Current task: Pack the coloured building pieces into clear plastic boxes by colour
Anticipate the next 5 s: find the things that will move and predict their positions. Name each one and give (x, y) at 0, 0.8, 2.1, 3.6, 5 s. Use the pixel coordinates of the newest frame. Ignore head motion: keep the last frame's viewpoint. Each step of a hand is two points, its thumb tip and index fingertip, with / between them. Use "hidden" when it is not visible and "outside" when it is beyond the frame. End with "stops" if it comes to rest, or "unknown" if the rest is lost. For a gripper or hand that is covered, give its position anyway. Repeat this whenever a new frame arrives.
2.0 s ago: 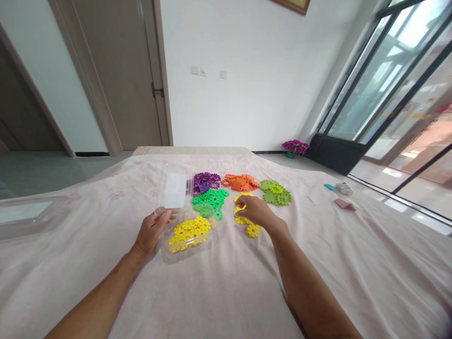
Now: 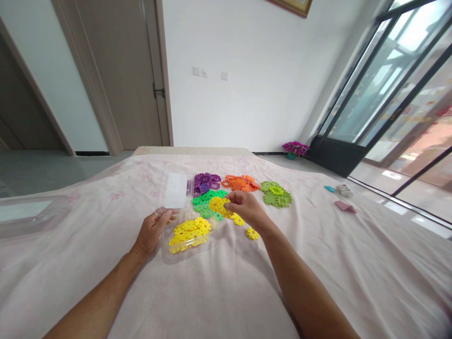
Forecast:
yellow snowflake pieces: (238, 219) (238, 219) (239, 220) (209, 220) hidden
right hand: (225, 206)/(225, 203) (231, 212)/(229, 207) (243, 222)/(240, 214) (216, 218)/(212, 216) (260, 226)/(254, 220)

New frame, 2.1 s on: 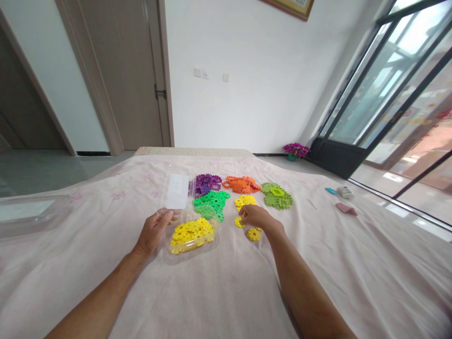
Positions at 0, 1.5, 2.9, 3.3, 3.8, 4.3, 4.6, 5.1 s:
yellow snowflake pieces: (240, 221) (210, 221) hidden hidden hidden hidden hidden hidden
small stack of yellow snowflake pieces: (254, 234) hidden (252, 233) (250, 233) (251, 234) (237, 214) (223, 207) (207, 212)
right hand: (244, 223)/(241, 216) (218, 219)/(213, 217) (261, 227)/(255, 221) (252, 231)/(245, 226) (253, 237)/(248, 231) (236, 213)/(239, 213) (222, 205)/(226, 205) (206, 209)/(211, 210)

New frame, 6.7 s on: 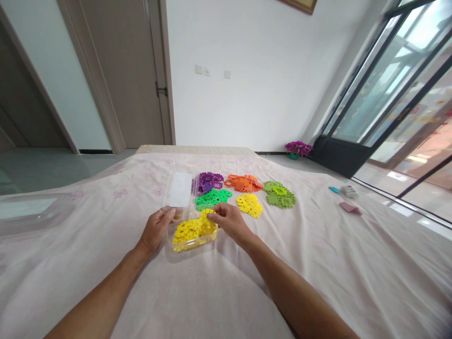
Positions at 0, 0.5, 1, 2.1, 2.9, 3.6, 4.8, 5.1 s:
bunch of yellow snowflake pieces: hidden hidden hidden (246, 205) (246, 201) (209, 222) hidden hidden
right hand: (208, 215)/(211, 216) (208, 215)/(211, 218) (211, 211)/(212, 214) (247, 208)/(253, 203) (252, 202)/(253, 200) (212, 214)/(213, 211) (255, 216)/(258, 209) (255, 214)/(258, 212)

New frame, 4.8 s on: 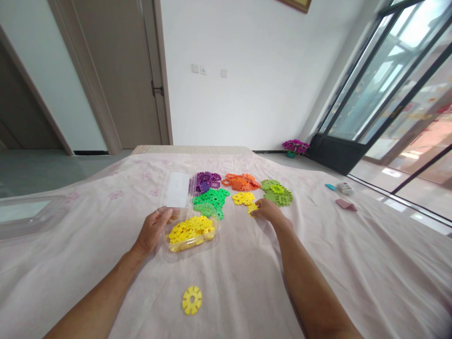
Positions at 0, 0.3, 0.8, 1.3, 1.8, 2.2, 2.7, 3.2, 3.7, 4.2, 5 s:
yellow snowflake piece: (253, 209) (250, 206) (226, 203) (202, 231) hidden hidden hidden hidden hidden hidden hidden
yellow snowflake piece: (192, 300) (192, 300) (192, 300) (192, 300) (191, 299) (187, 255) hidden hidden hidden hidden hidden
right hand: (253, 215)/(255, 207) (253, 212)/(256, 211) (227, 207)/(230, 205) (205, 232)/(203, 228) (191, 322)/(185, 301) (181, 261)/(188, 254) (232, 199)/(231, 193) (241, 205)/(241, 197) (245, 205)/(242, 199) (248, 203)/(249, 196) (239, 196)/(242, 193)

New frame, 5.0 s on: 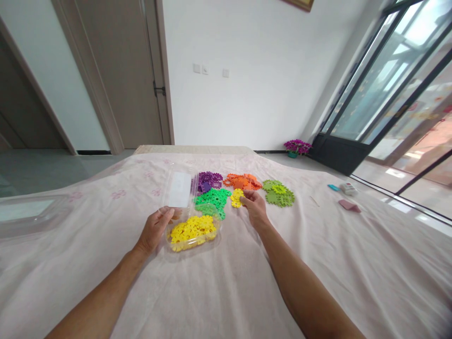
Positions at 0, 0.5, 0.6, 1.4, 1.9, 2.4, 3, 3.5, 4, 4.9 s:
bunch of yellow snowflake pieces: (237, 198) (215, 207) (211, 213) hidden hidden hidden hidden hidden hidden hidden
right hand: (241, 197)/(244, 193) (218, 210)/(221, 202) (213, 215)/(216, 206) (237, 208)/(238, 198) (243, 205)/(245, 198) (247, 205)/(252, 201) (247, 206)/(248, 200) (249, 206)/(247, 199) (246, 205)/(250, 200) (243, 205)/(246, 201)

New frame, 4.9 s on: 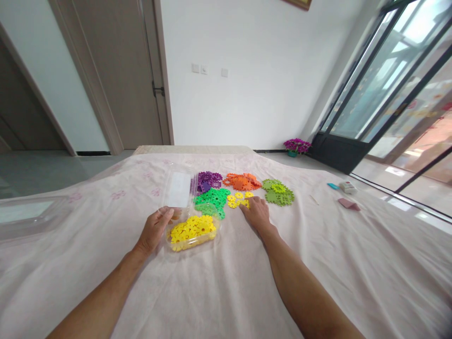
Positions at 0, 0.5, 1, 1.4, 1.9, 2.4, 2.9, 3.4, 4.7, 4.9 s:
yellow snowflake pieces: (244, 202) (243, 200) (225, 200) (204, 224) hidden hidden hidden hidden hidden hidden
yellow snowflake piece: (249, 195) (249, 195) (249, 195) (249, 195) (249, 195) (248, 196) (248, 195) (209, 208) hidden hidden
right hand: (242, 205)/(246, 200) (243, 205)/(245, 200) (221, 203)/(226, 202) (202, 229)/(202, 227) (248, 195)/(247, 189) (246, 197)/(248, 197) (251, 191)/(249, 190) (212, 198)/(206, 199) (232, 201)/(232, 201) (236, 199)/(235, 201)

